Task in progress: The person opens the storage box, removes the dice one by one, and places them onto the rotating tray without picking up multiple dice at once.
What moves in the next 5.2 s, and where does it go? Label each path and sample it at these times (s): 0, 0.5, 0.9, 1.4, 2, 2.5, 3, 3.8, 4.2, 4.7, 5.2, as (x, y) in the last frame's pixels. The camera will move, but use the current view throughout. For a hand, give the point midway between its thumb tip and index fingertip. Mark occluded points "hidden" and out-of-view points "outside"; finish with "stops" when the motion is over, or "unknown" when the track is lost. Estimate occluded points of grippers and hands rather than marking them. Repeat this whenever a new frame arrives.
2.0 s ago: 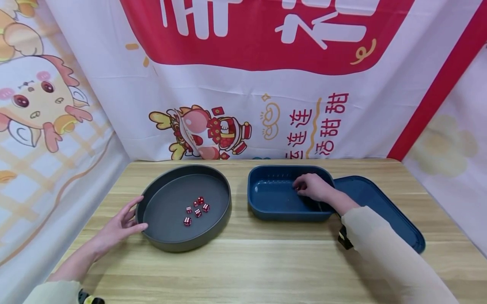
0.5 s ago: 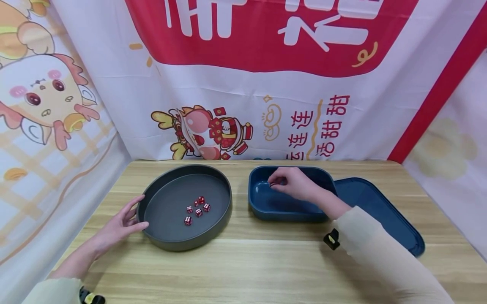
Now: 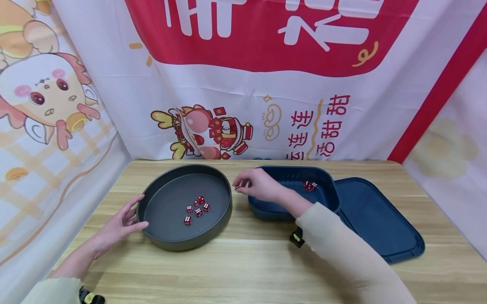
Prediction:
red die with white dots: (237, 187) (212, 193) (207, 198) stops
right hand: (231, 189) (206, 194) (203, 196) (204, 198) (216, 192) (247, 191) (279, 191) (300, 189) (300, 188) (300, 189) (298, 192)

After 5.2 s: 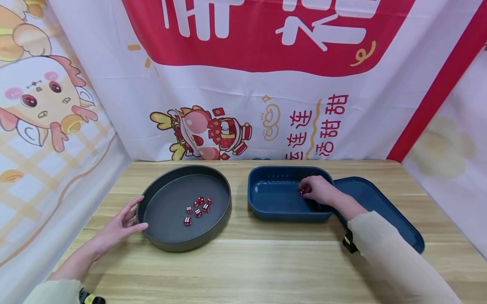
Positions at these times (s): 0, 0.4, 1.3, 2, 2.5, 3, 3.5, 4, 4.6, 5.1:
red die with white dots: (302, 192) (301, 192) (274, 181) (227, 190) (190, 209) (176, 217) (177, 221) stops
right hand: (297, 192) (296, 192) (269, 182) (221, 191) (185, 211) (172, 218) (179, 212) (209, 200) (267, 190) (298, 187)

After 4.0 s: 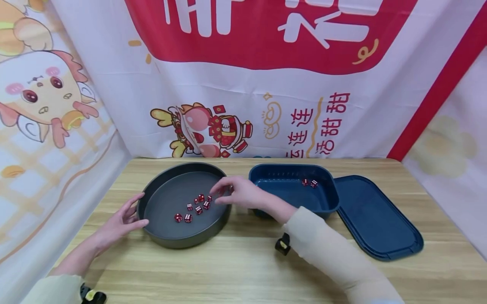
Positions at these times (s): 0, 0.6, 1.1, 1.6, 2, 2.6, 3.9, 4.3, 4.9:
red die with white dots: (305, 182) (305, 182) (305, 182) (305, 182) (303, 183) (299, 187) (269, 175) (251, 172) (219, 185)
right hand: (209, 198) (268, 188) (299, 185) (299, 183) (296, 183) (294, 188) (264, 175) (246, 173) (214, 185)

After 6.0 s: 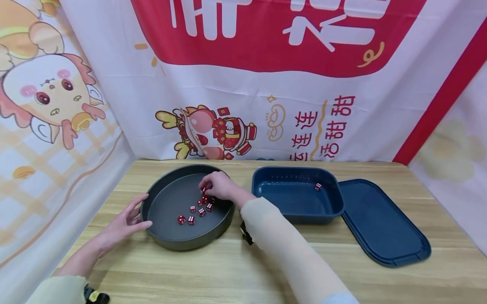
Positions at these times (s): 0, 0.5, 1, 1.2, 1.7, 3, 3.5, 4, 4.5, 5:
right hand: (199, 190) (201, 188) (206, 187) (214, 187) (247, 190) (304, 186) (305, 185) (304, 186) (297, 188) (302, 189)

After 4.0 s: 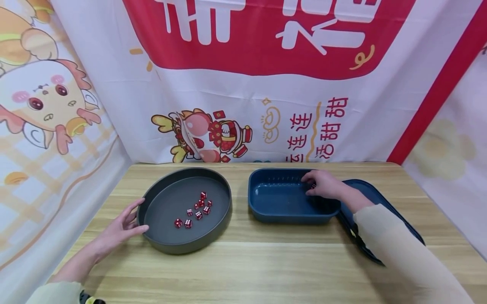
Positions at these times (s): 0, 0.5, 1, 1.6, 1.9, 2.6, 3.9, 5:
red die with white dots: (314, 187) (310, 189) (307, 191) (308, 192) (306, 193) (297, 188) (227, 193) (187, 201)
right hand: (300, 187) (294, 190) (298, 190) (300, 193) (299, 193) (291, 187) (221, 193) (183, 201)

